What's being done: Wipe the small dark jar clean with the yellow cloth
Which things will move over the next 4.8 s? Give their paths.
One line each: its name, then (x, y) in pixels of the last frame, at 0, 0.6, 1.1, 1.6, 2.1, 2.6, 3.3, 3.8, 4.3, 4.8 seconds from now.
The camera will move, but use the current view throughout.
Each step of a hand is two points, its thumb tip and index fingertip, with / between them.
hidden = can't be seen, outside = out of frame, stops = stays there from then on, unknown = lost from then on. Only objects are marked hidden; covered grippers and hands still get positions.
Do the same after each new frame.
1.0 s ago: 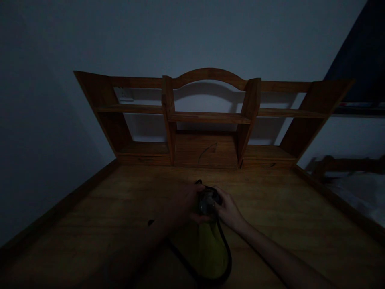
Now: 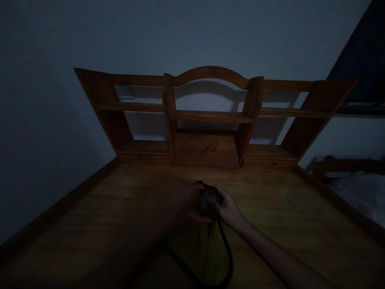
yellow cloth with dark trim: (203, 247) (202, 242) (204, 246) (204, 242) (204, 243) (204, 243) (204, 246) (201, 239) (202, 231) (205, 227)
left hand: (209, 222)/(204, 188) (212, 213)/(211, 183) (210, 222)/(209, 185) (213, 213)/(210, 179) (213, 216)/(208, 183) (211, 211)/(206, 183) (212, 217)/(208, 187) (211, 218)/(212, 185) (213, 225)/(212, 188) (212, 222)/(209, 186)
right hand: (208, 198)/(205, 190) (213, 191)/(210, 190) (210, 196)/(207, 191) (211, 191)/(207, 188) (211, 193)/(208, 189) (211, 192)/(209, 191) (211, 194)/(207, 192) (208, 198)/(206, 187) (209, 200)/(208, 185) (214, 196)/(208, 186)

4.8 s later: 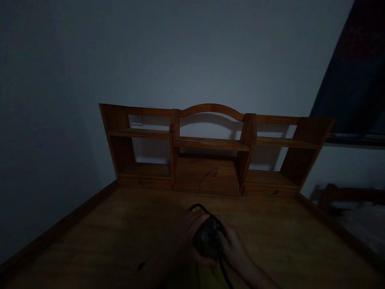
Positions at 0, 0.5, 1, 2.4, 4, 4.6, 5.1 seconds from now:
small dark glass jar: (208, 238) (204, 227) (200, 220) (209, 233) (209, 238) (203, 224) (203, 226)
yellow cloth with dark trim: (206, 271) (204, 247) (210, 231) (214, 221) hidden (210, 263) (214, 272)
left hand: (214, 265)/(210, 218) (212, 253)/(205, 209) (201, 229)/(198, 202) (205, 233)/(210, 214) (204, 238)/(208, 218) (207, 238)/(202, 207) unknown
right hand: (216, 230)/(209, 217) (216, 218)/(212, 211) (218, 222)/(214, 212) (209, 228)/(208, 218) unknown

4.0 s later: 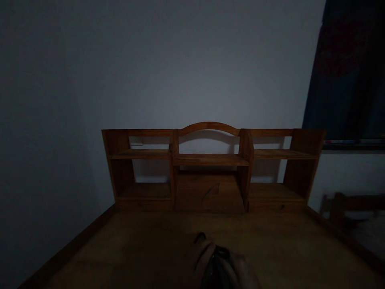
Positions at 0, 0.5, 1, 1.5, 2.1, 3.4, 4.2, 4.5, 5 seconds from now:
small dark glass jar: (215, 271) (207, 254) (208, 256) (209, 259) (209, 259) (208, 256) (208, 257) (208, 258) (208, 263)
left hand: (209, 271)/(212, 246) (213, 271)/(204, 233) unknown

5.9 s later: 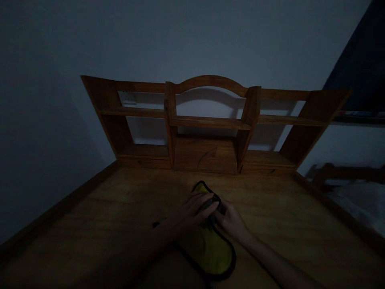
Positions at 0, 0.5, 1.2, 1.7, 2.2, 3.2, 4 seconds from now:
small dark glass jar: (208, 210) (208, 207) (213, 209) (210, 207) (214, 200) (206, 214) (207, 201)
yellow cloth with dark trim: (207, 242) (207, 245) (209, 244) (210, 246) (203, 244) (211, 252) (211, 242)
left hand: (203, 212)/(217, 205) (203, 214)/(210, 198) (206, 220)/(214, 197) (209, 224)/(207, 190) (211, 220)/(207, 190) (210, 234)/(213, 196) (212, 218)/(205, 184)
right hand: (210, 207)/(206, 198) (215, 202)/(210, 203) (217, 203)/(214, 192) (216, 204)/(213, 192) (216, 197)/(216, 207) (212, 208)/(208, 195) (216, 202)/(213, 194)

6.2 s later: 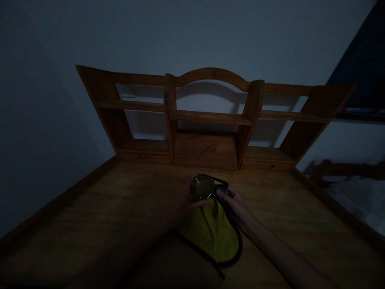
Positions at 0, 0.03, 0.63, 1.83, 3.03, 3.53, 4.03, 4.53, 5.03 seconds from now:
small dark glass jar: (202, 188) (203, 188) (205, 202) (201, 200) (202, 203) (208, 205) (210, 209) (213, 202) (209, 196)
yellow cloth with dark trim: (211, 226) (211, 226) (213, 234) (215, 231) (215, 232) (215, 239) (216, 247) (219, 241) (214, 240)
left hand: (207, 203)/(198, 175) (207, 203)/(197, 176) (209, 220)/(207, 186) (206, 214)/(202, 184) (207, 217)/(208, 189) (209, 219)/(213, 191) (211, 230)/(214, 196) (210, 219)/(208, 186) (211, 210)/(209, 182)
right hand: (218, 191)/(216, 185) (219, 190)/(216, 186) (218, 189)/(210, 188) (216, 208)/(209, 186) (215, 201)/(210, 184) (218, 202)/(211, 190) (216, 202)/(210, 196) (223, 197)/(218, 190) (220, 194)/(217, 187)

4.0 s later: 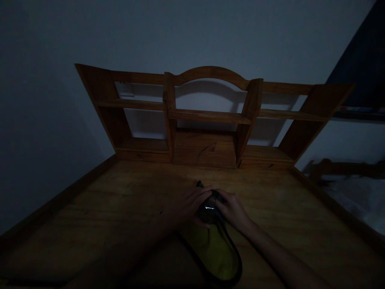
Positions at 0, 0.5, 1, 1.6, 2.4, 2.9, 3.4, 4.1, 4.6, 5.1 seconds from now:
small dark glass jar: (208, 206) (211, 200) (207, 194) (203, 197) (200, 196) (200, 192) (203, 196) (203, 197) (201, 197) hidden
yellow cloth with dark trim: (214, 244) (217, 238) (212, 237) (214, 237) (211, 240) (213, 237) (213, 229) (214, 227) (213, 235) (208, 229)
left hand: (209, 227)/(212, 194) (208, 217)/(207, 184) (210, 207)/(207, 180) (206, 206)/(202, 186) (205, 204)/(200, 194) (209, 201)/(206, 189) (208, 201)/(207, 193) (207, 203)/(205, 191) (208, 201)/(207, 196) unknown
right hand: (215, 200)/(209, 194) (221, 195)/(217, 189) (219, 192)/(216, 185) (216, 199)/(212, 190) (214, 206)/(204, 194) (217, 200)/(210, 188) (220, 197)/(211, 185) (218, 198)/(206, 186) (216, 199)/(210, 188) (215, 197)/(209, 183)

